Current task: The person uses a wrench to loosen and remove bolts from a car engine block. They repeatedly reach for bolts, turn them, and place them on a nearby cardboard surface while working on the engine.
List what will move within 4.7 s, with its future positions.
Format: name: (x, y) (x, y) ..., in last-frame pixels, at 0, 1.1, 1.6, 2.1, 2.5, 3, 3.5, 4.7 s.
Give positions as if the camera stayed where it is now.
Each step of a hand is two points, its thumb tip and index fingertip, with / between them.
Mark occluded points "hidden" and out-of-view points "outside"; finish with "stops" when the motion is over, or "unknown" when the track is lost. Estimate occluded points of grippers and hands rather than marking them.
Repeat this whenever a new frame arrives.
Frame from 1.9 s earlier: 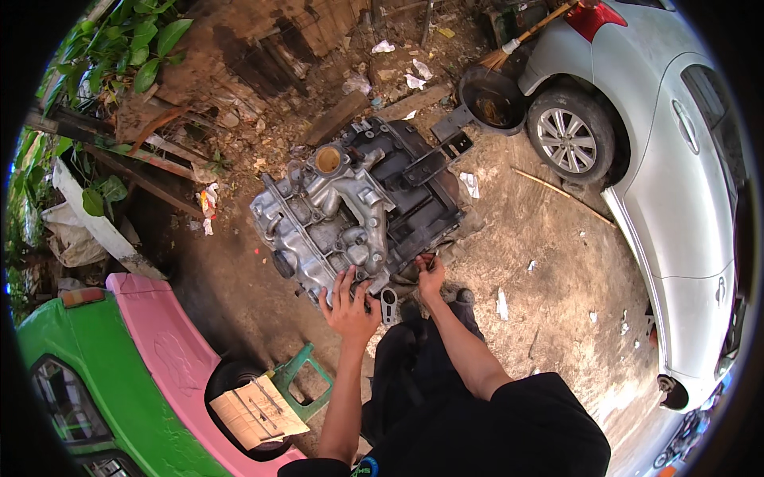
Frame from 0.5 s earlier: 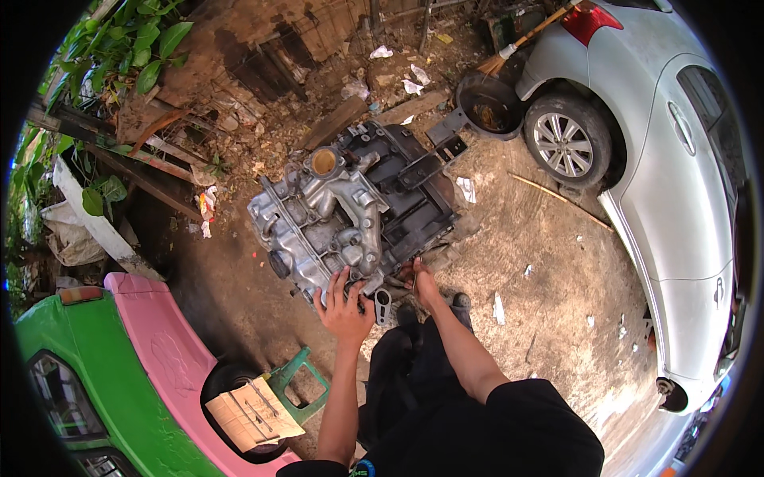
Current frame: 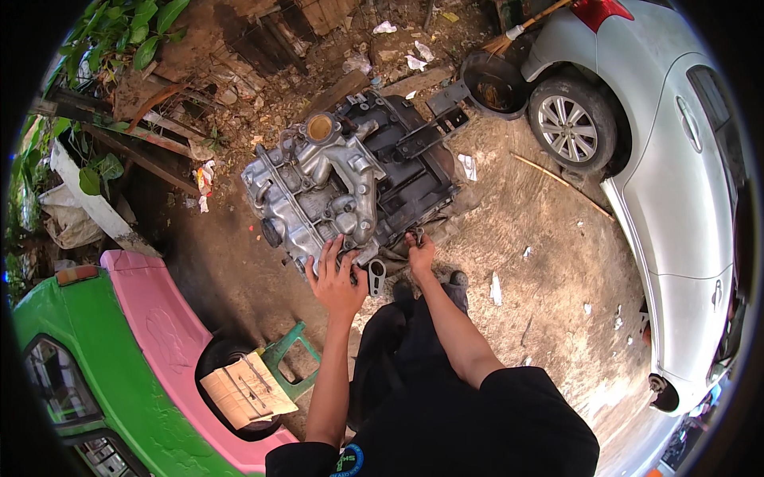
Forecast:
small silver combination wrench: (419, 240) (420, 236) (410, 241) (411, 244) (414, 244) (411, 245) (407, 244) (406, 250)
left hand: (351, 266)/(355, 255) (350, 265)/(354, 257) (351, 267)/(354, 258) (357, 267)/(358, 259) (372, 266)/(371, 255) stops

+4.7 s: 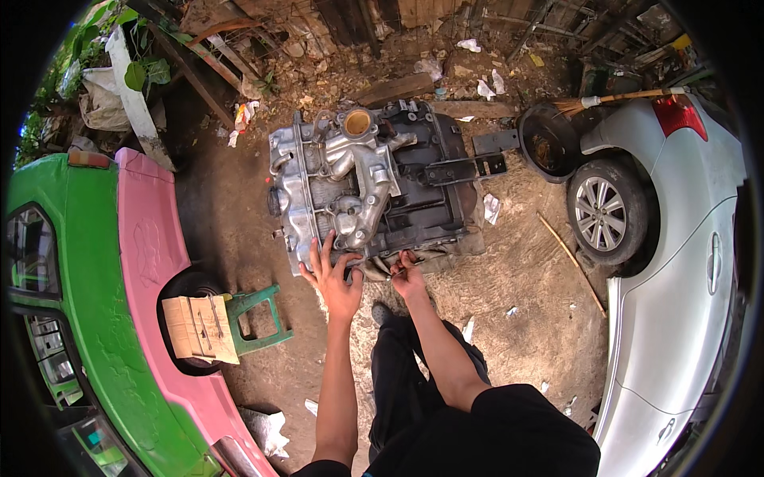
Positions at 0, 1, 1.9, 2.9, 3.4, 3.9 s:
small silver combination wrench: (398, 265) (419, 275) (330, 353) (202, 352) (202, 357) (221, 338)
small dark bolt: hidden hidden (321, 364) (203, 381) (195, 378) (212, 347)
left hand: (354, 271)/(358, 261) (355, 271)/(359, 259) (321, 367)/(318, 362) (201, 383)/(201, 379) (195, 377)/(191, 371) (214, 346)/(211, 343)
right hand: (408, 250)/(406, 251) (405, 266)/(406, 266) (314, 356)/(325, 364) (193, 353)/(199, 356) (193, 354)/(198, 358) (215, 336)/(216, 337)

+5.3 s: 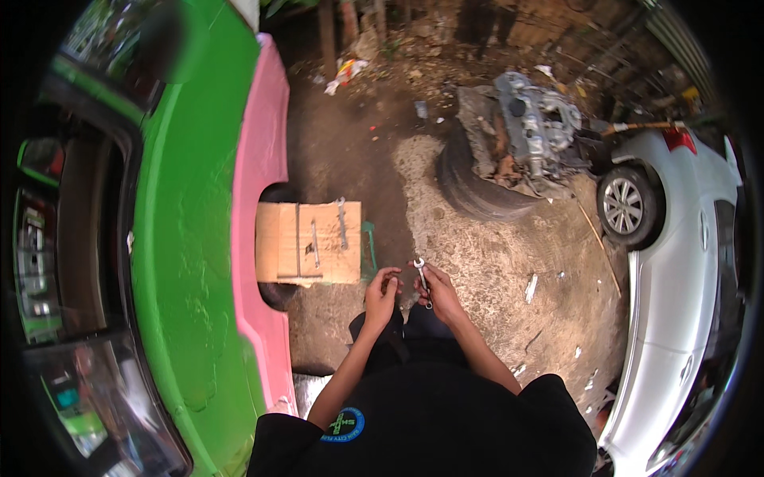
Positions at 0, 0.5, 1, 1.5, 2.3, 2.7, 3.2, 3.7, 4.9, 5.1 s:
small silver combination wrench: (424, 283) (516, 270) (552, 249) (567, 214) (550, 206) (528, 195) stops
left hand: (395, 278)/(399, 271) (493, 259)/(497, 254) (529, 248)/(532, 246) (558, 211)/(557, 208) (557, 176)/(556, 174) stops
right hand: (423, 269)/(410, 265) (518, 265)/(509, 258) (557, 243)/(549, 242) (577, 217)/(574, 218) (551, 205)/(549, 199) (532, 195)/(531, 192) stops

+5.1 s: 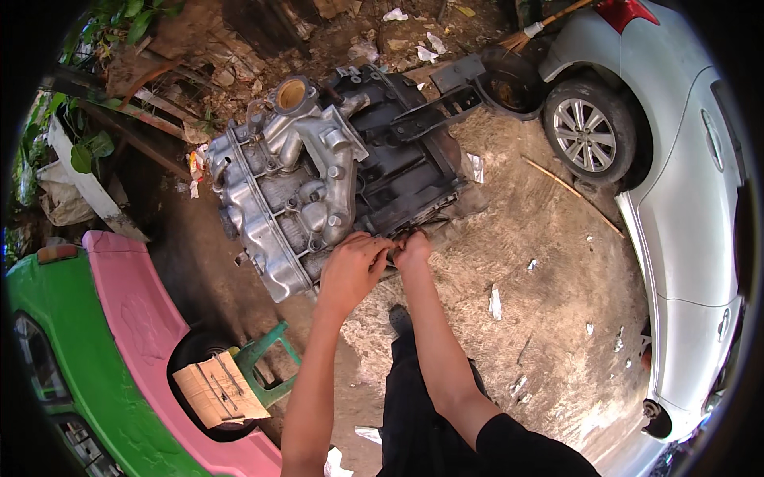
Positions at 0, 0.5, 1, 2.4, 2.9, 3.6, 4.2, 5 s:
small silver combination wrench: (406, 238) (400, 241) (408, 240) (408, 238) (424, 236) (400, 233) (415, 238) (433, 227)
right hand: (411, 231)/(412, 222) (401, 237)/(411, 227) (412, 233)/(416, 225) (403, 247)/(407, 232) (426, 228)/(417, 224) (394, 240)/(394, 238) (418, 236)/(412, 232) (432, 221)/(426, 220)

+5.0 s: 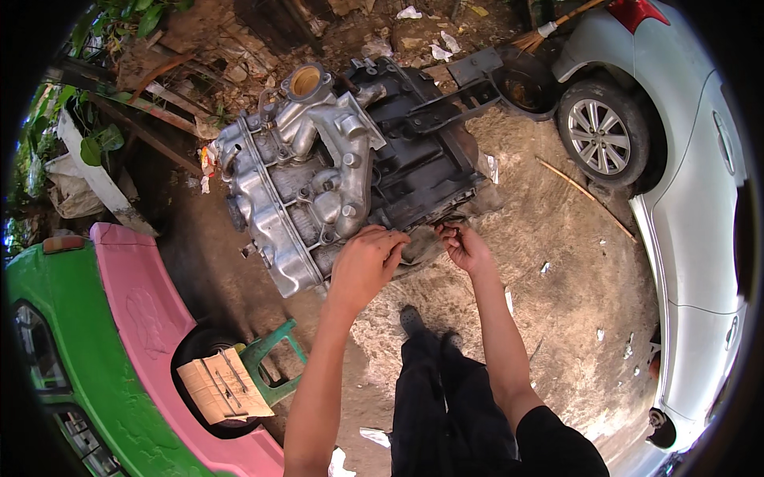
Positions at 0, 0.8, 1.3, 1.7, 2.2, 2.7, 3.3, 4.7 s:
small silver combination wrench: (448, 229) (418, 239) (427, 243) (444, 230) (414, 237) (426, 239) (440, 233) (413, 238)
right hand: (447, 223)/(441, 222) (406, 244)/(414, 232) (431, 240)/(423, 231) (448, 222)/(438, 222) (403, 246)/(410, 238) (420, 247)/(427, 234) (441, 228)/(434, 228) (407, 239)/(414, 227)

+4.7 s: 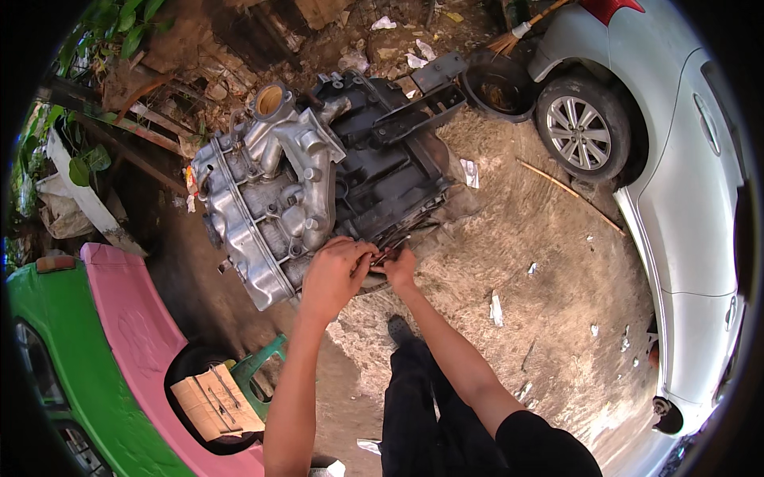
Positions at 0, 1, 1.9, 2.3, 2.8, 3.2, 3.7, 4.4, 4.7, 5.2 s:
small silver combination wrench: (392, 248) (424, 237) (402, 251) (419, 243) (407, 245) (395, 248) (417, 246) (419, 237) (415, 236) (395, 244)
right hand: (386, 248)/(393, 236) (422, 229)/(409, 231) (400, 252)/(403, 245) (421, 240)/(414, 239) (409, 237)/(402, 238) (387, 256)/(387, 251) (418, 248)/(414, 240) (417, 236)/(412, 232) (415, 233)/(410, 231) (388, 254)/(392, 245)

